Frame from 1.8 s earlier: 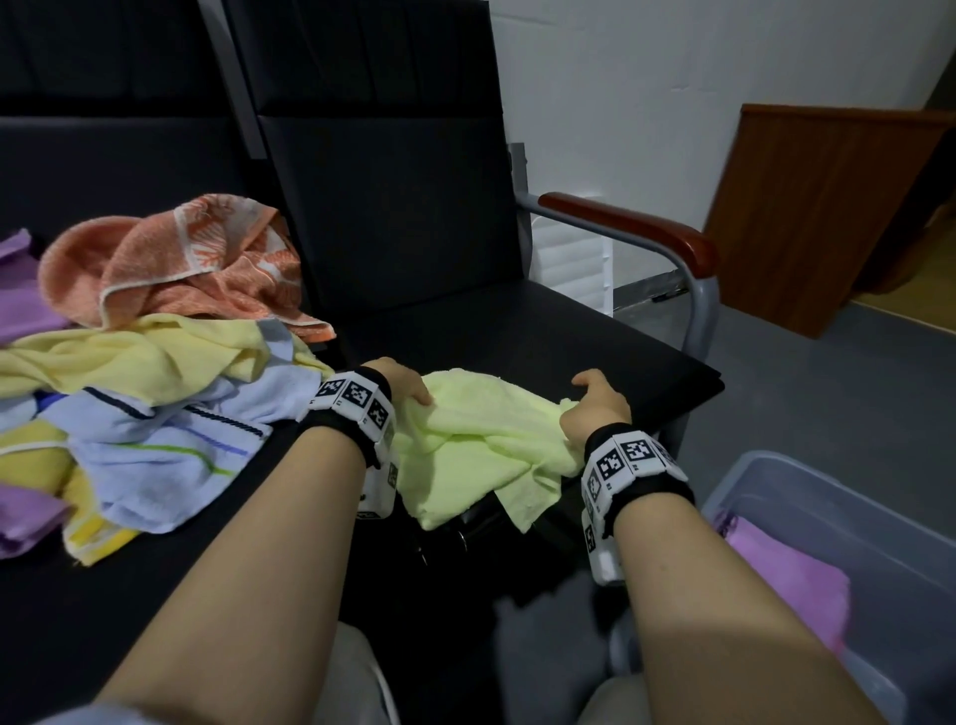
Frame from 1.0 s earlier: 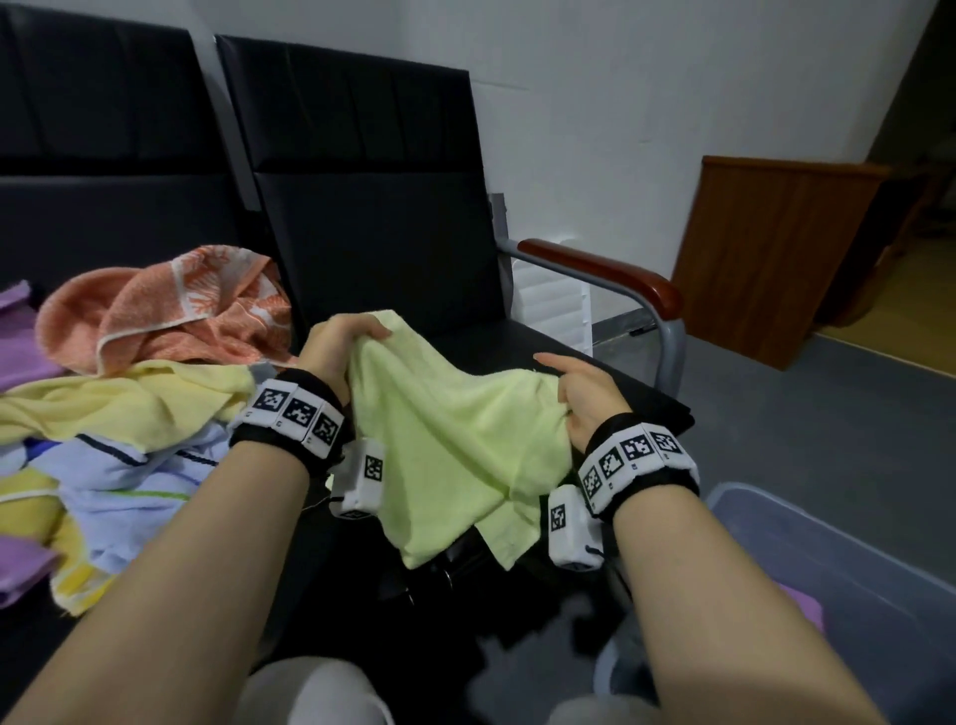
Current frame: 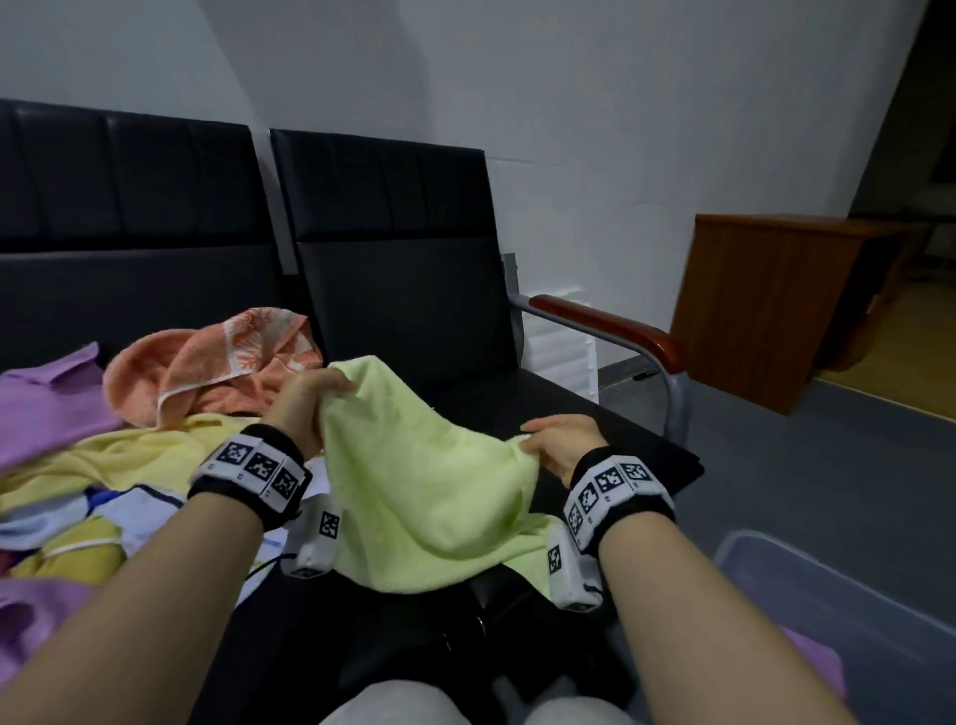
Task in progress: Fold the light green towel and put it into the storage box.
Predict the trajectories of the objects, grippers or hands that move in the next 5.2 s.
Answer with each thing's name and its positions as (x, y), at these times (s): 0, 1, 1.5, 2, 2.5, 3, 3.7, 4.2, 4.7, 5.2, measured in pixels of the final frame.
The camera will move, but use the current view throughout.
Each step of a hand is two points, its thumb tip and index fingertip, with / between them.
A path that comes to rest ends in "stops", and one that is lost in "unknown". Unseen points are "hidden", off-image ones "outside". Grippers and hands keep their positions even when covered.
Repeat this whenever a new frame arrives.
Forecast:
light green towel: (433, 486) (419, 506) (416, 503) (434, 466) (424, 435) (448, 442) (478, 443) (479, 465) (472, 479) (487, 477)
left hand: (357, 385)/(371, 383) (315, 387)/(308, 386) (294, 397)/(299, 401) (259, 303)/(258, 304) (211, 193)/(213, 198) (245, 226)/(249, 236) (375, 333)/(379, 338) (370, 401)/(363, 399) (362, 462)/(354, 463) (461, 483)/(462, 489)
right hand: (524, 447)/(517, 429) (558, 469)/(560, 472) (586, 446)/(550, 422) (568, 365)/(572, 356) (615, 285)/(626, 287) (637, 269)/(640, 280) (595, 350)/(593, 354) (580, 407)/(582, 415) (579, 494)/(579, 480) (564, 491)/(574, 495)

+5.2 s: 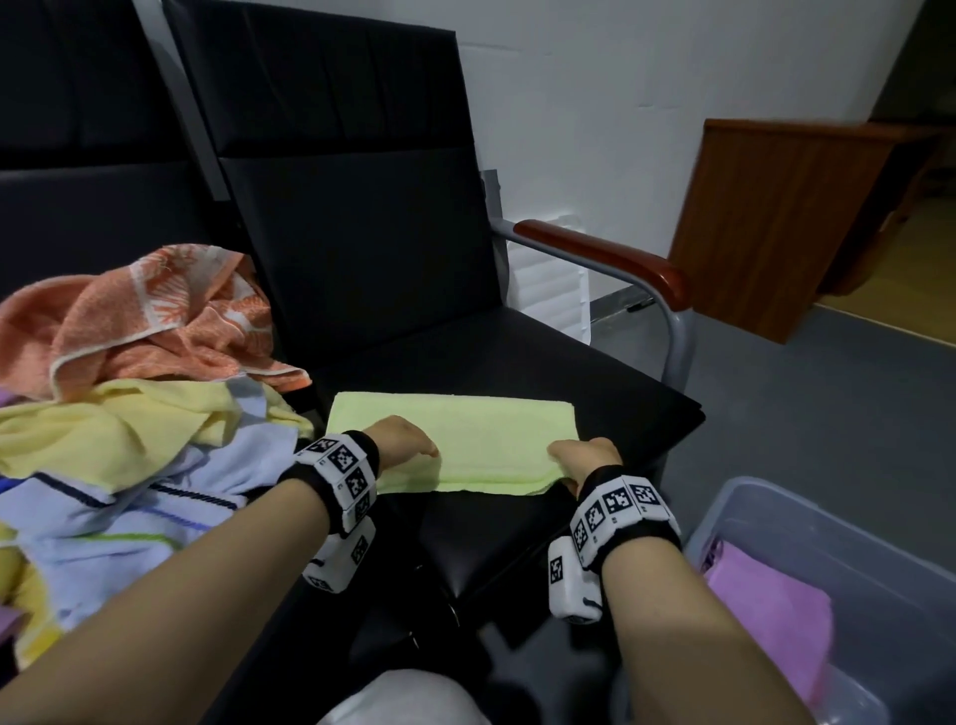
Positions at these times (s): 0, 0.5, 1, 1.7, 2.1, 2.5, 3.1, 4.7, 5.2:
light green towel: (463, 441) (499, 442) (567, 458) (521, 436) (498, 462) (502, 477) (688, 503) (831, 574) (880, 599)
left hand: (433, 449)/(435, 454) (482, 469)/(487, 475) (540, 462)/(551, 473) (447, 426)/(447, 444) (451, 459)/(417, 444) (460, 458)/(437, 449) (606, 450)/(588, 437) (739, 574)/(714, 553) (777, 569)/(754, 559)
right hand: (551, 453)/(562, 459) (577, 431)/(582, 428) (577, 412)/(574, 406) (456, 422)/(450, 424) (541, 445)/(548, 442) (531, 466)/(551, 462) (692, 491)/(708, 479) unknown

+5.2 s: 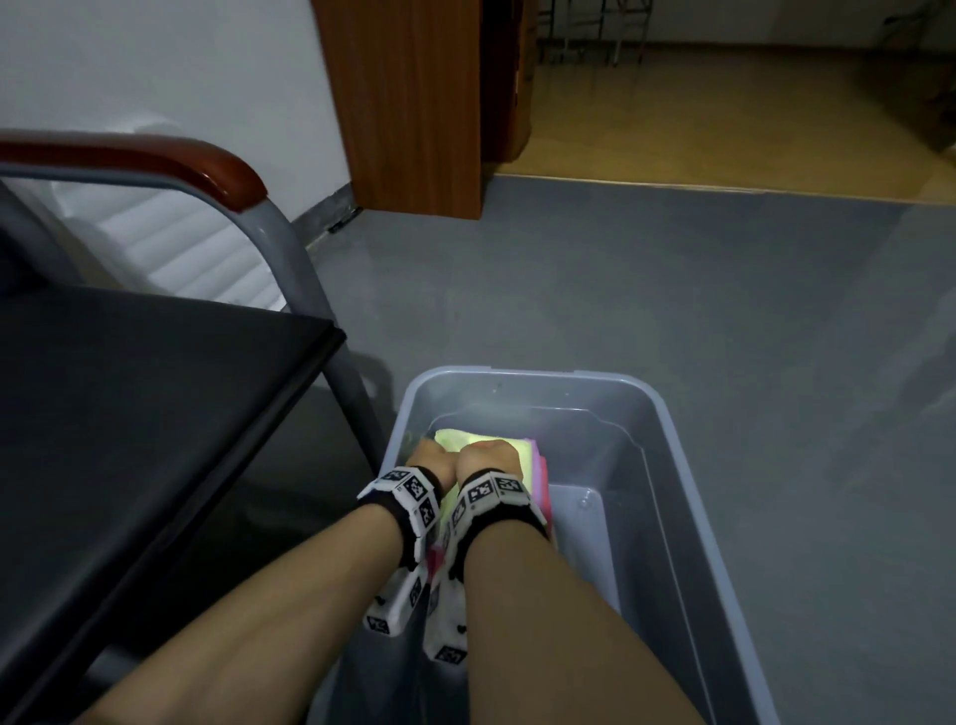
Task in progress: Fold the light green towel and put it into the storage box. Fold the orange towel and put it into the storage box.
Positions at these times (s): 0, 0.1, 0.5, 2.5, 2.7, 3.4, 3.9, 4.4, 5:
left hand: (463, 458)/(449, 456) (451, 454)/(451, 456) (384, 431)/(392, 441) unknown

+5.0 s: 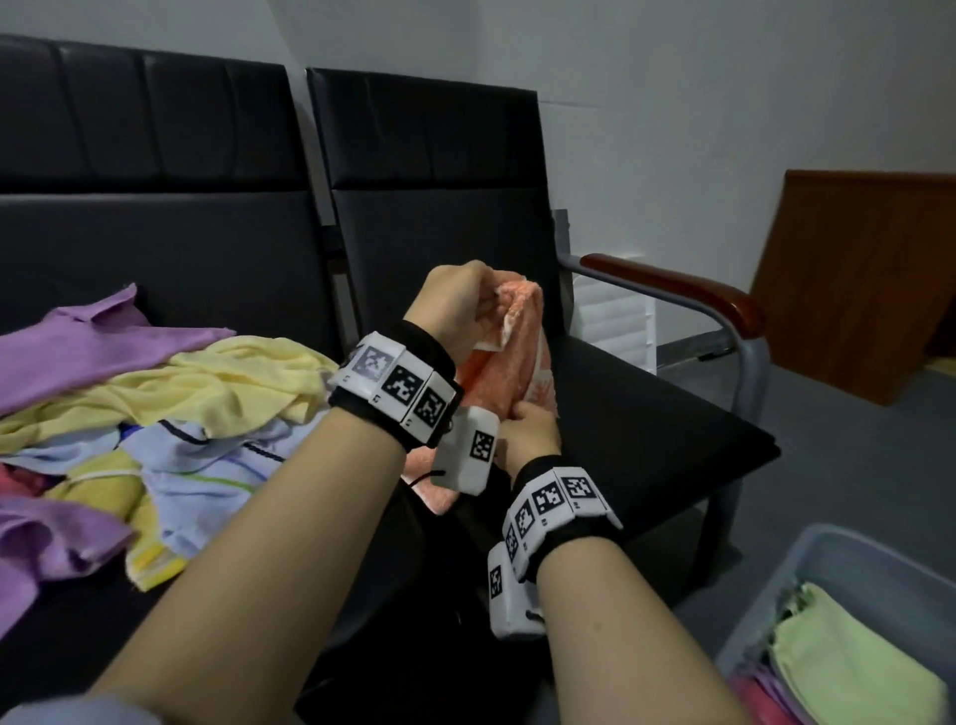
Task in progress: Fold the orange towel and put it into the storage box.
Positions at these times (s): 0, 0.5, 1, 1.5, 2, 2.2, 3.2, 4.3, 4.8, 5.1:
orange patterned towel: (505, 374) (504, 421) (514, 446) (498, 420) (497, 409) (505, 401) (534, 464) (507, 422) (513, 316) (498, 290)
left hand: (490, 285)/(522, 288) (457, 319)/(479, 337) (538, 392)/(524, 388) (487, 338)/(458, 345) (442, 292)/(440, 319) (409, 286)/(419, 294) (433, 353)/(424, 350) (368, 234)/(365, 223) (361, 149)/(363, 146) (349, 127)/(351, 127)
right hand: (495, 425)/(489, 429) (551, 347)/(539, 362) (547, 379)/(544, 378) (521, 407)/(540, 438) (591, 374)/(595, 360) (652, 363)/(647, 341) (672, 397)/(675, 405) (673, 273)/(681, 259) (717, 152)/(722, 132) (711, 144)/(704, 126)

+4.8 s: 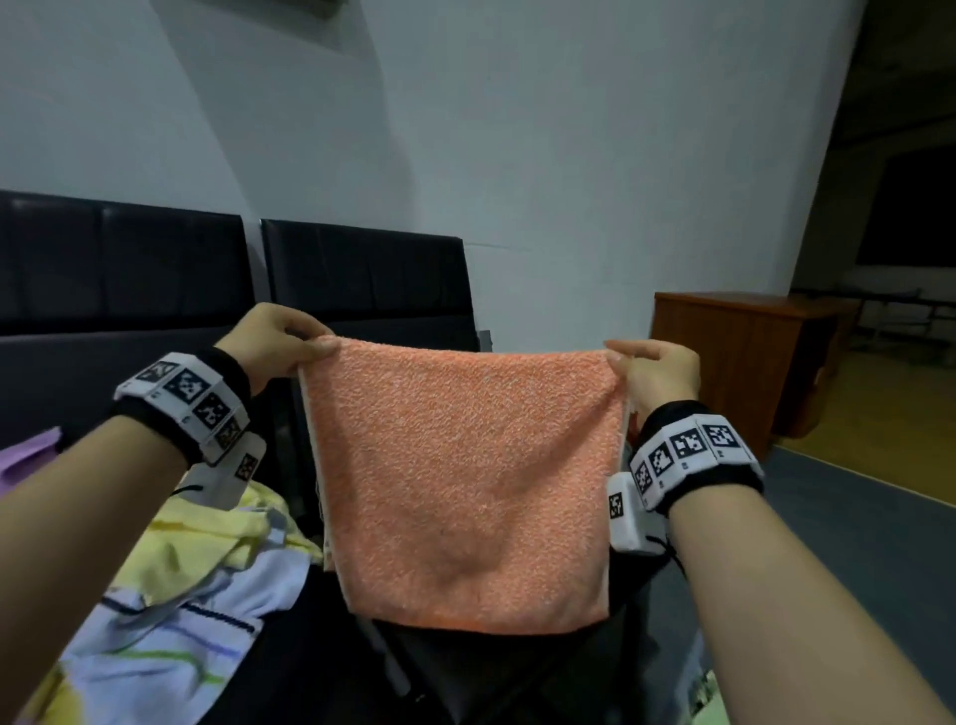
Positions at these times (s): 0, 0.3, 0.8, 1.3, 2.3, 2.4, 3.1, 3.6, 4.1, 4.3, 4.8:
orange patterned towel: (466, 486) (453, 464) (469, 492) (471, 501) (466, 534) (464, 540) (462, 565) (466, 569) (473, 566) (483, 565) (506, 560)
left hand: (337, 342)/(340, 343) (327, 326)/(330, 327) (347, 356)/(346, 355) (354, 355)/(357, 357) (389, 440)/(378, 446) (386, 449)/(376, 459) (363, 559)/(356, 549) (420, 570)/(423, 576) (462, 604)/(467, 601) (480, 604)/(484, 598) (523, 605)/(533, 615)
right hand: (603, 356)/(605, 344) (599, 351)/(593, 336) (604, 366)/(608, 364) (611, 375)/(615, 373) (570, 452)/(565, 459) (574, 458)/(569, 465) (566, 561)/(561, 562) (556, 587)/(567, 593) (553, 560)/(568, 565) (560, 551)/(574, 556) (529, 506)/(537, 500)

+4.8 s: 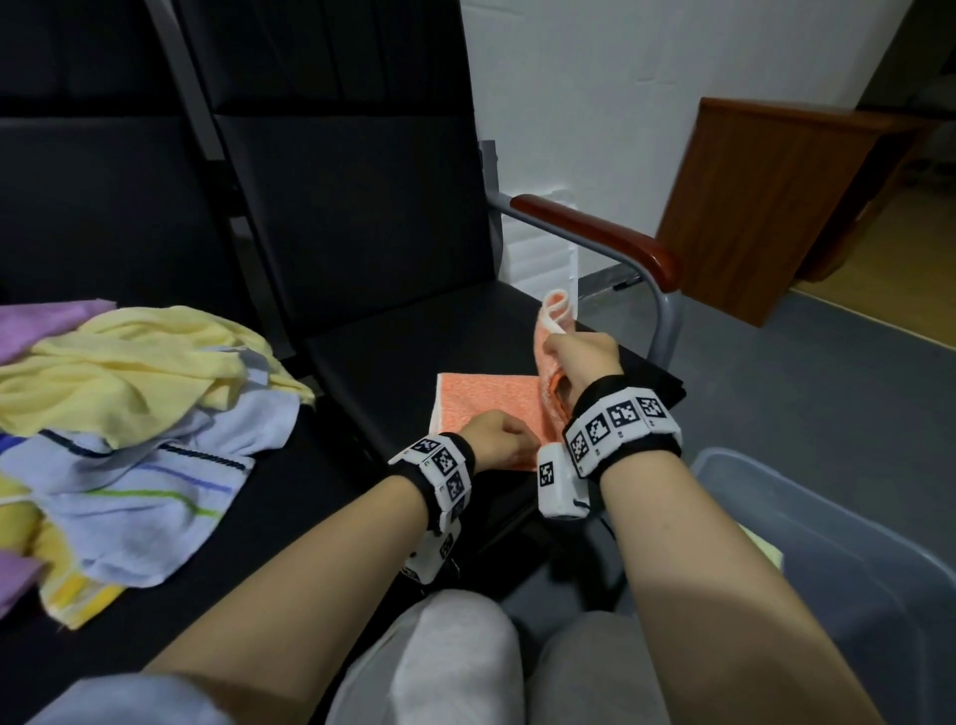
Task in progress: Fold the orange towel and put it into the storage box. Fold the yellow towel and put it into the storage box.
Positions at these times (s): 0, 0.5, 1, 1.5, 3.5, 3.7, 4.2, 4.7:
orange patterned towel: (511, 404) (491, 401) (501, 413) (540, 415) (791, 538) (789, 537) (782, 579) (782, 579)
left hand: (528, 447)/(538, 456) (435, 374)/(431, 405) (473, 427)/(454, 425) (497, 424)/(487, 409) (723, 533)/(726, 547) (721, 536)/(724, 552) (728, 508)/(740, 527) (638, 470)/(645, 492)
right hand: (541, 348)/(549, 341) (473, 390)/(476, 401) (550, 401)/(542, 408) (557, 428)/(575, 421) (777, 557)/(775, 562) (764, 543)/(767, 549) (751, 509)/(737, 507) (625, 452)/(628, 464)

